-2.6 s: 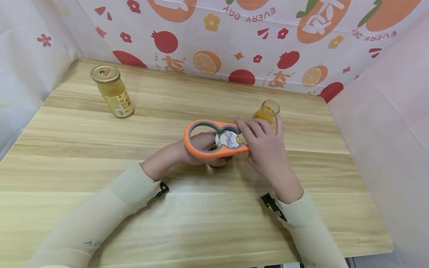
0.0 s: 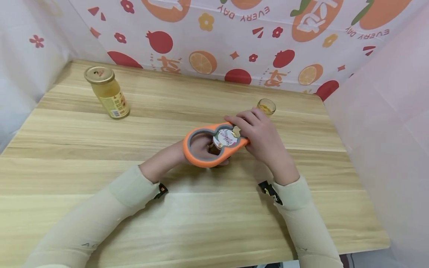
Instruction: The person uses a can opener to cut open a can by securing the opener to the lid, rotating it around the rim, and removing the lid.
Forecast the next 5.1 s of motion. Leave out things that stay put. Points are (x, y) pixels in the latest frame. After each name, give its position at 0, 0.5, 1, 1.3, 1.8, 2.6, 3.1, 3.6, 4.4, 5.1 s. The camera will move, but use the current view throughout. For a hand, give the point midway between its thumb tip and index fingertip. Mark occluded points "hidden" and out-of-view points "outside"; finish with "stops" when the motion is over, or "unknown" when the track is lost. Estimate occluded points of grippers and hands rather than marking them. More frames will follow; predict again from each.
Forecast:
left hand: (225, 154) (220, 152) (220, 152) (224, 154) (226, 149) (222, 151) (213, 156) (211, 158) (209, 160) (212, 157)
right hand: (225, 123) (224, 120) (225, 119) (224, 119) (221, 117) (216, 118) (211, 118) (207, 120) (201, 119) (209, 111)

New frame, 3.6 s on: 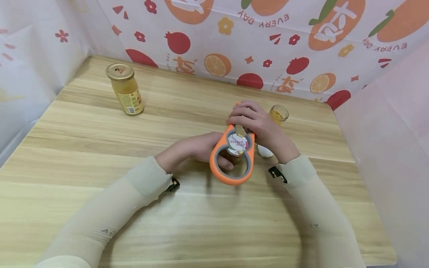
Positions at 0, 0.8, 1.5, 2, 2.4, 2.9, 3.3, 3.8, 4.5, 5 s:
orange and gray jar opener: (237, 145) (236, 147) (241, 140) (249, 145) (258, 150) (266, 155) (267, 159) (268, 160) (267, 162) (265, 162)
glass jar of dark brown fruit: (232, 154) (233, 155) (234, 153) (231, 153) (232, 153) (229, 148) (228, 141) (227, 130) (226, 120) (226, 118)
white printed jar lid: (237, 142) (237, 144) (242, 137) (250, 143) (258, 147) (267, 152) (268, 156) (270, 158) (268, 160) (266, 160)
left hand: (223, 159) (222, 162) (225, 159) (224, 161) (222, 161) (221, 155) (222, 146) (221, 135) (220, 123) (221, 119)
right hand: (222, 122) (217, 121) (225, 114) (239, 116) (243, 121) (253, 128) (259, 131) (257, 134) (255, 136) (253, 136)

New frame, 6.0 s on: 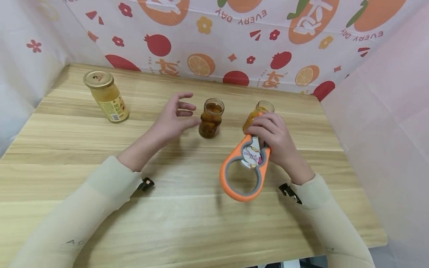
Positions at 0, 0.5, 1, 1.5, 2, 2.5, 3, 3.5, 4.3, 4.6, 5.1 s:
orange and gray jar opener: (249, 158) (247, 158) (246, 156) (246, 157) (247, 156) (251, 156) (258, 156) stops
white printed jar lid: (251, 156) (249, 155) (248, 153) (247, 154) (239, 159) (225, 155) (218, 156) (214, 150) (213, 143) (212, 144) (211, 146)
left hand: (186, 109) (215, 150) (235, 152) (240, 152) (230, 159) (220, 159) (215, 159) (209, 154) (208, 147) (204, 146) (203, 148)
right hand: (237, 133) (240, 130) (241, 127) (240, 127) (238, 125) (245, 130) (249, 133) (250, 135) stops

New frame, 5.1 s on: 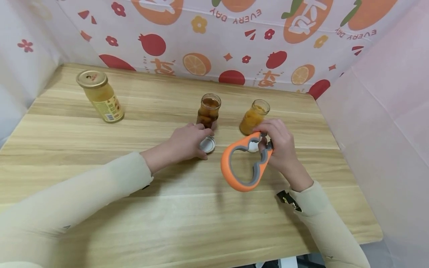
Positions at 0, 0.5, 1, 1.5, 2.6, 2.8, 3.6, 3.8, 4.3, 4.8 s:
orange and gray jar opener: (252, 155) (251, 155) (252, 155) (254, 152) (248, 153) (248, 153) (243, 149) (238, 145) (235, 145) (231, 146)
labeled glass jar of pale yellow fruit: (103, 99) (103, 99) (103, 99) (103, 99) (103, 100) (103, 100) (119, 118) (128, 125) (150, 147) (166, 156)
gold metal jar lid: (92, 78) (92, 78) (92, 78) (92, 78) (92, 79) (92, 79) (112, 98) (121, 107) (147, 131) (164, 142)
left hand: (198, 147) (199, 147) (201, 149) (160, 114) (87, 85) (93, 88) (112, 111) (119, 119) (142, 142) (158, 154)
right hand: (248, 133) (247, 133) (247, 133) (244, 132) (236, 133) (236, 134) (237, 133) (240, 135) (237, 139) (233, 140)

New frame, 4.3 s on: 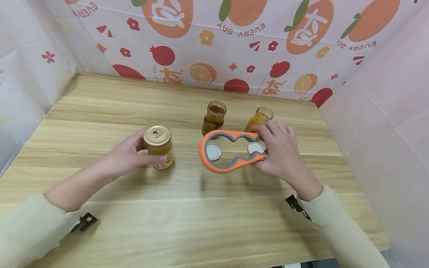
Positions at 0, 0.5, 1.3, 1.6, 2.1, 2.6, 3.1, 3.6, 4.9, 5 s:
orange and gray jar opener: (240, 149) (236, 150) (229, 151) (224, 154) (216, 160) (214, 165) stops
labeled glass jar of pale yellow fruit: (160, 150) (174, 159) (193, 172) (199, 174) (207, 175) (210, 175) stops
gold metal jar lid: (157, 136) (172, 145) (196, 158) (203, 161) (211, 164) (216, 163) stops
left hand: (153, 145) (167, 157) (189, 168) (196, 171) (207, 170) (214, 161) (216, 170) (219, 174) unknown
right hand: (241, 144) (237, 144) (229, 146) (226, 148) (220, 152) (215, 157) (216, 158) (217, 159) (215, 151) (216, 149)

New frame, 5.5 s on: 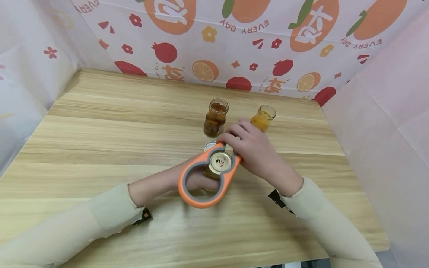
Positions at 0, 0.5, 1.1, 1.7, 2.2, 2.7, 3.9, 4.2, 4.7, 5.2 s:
orange and gray jar opener: (217, 167) (218, 166) (218, 166) (219, 167) (219, 167) (226, 169) (236, 173) stops
labeled glass jar of pale yellow fruit: (214, 173) (214, 174) (214, 174) (215, 175) (215, 175) (211, 173) (191, 169) (186, 166) (180, 157) (175, 150)
gold metal jar lid: (221, 162) (220, 162) (220, 162) (220, 162) (221, 162) (228, 164) (237, 169) stops
left hand: (220, 171) (218, 175) (217, 175) (216, 175) (217, 176) (215, 178) (191, 174) (187, 170) (180, 161) (176, 153)
right hand: (213, 141) (205, 142) (202, 143) (200, 144) (199, 145) (205, 145) (217, 150) stops

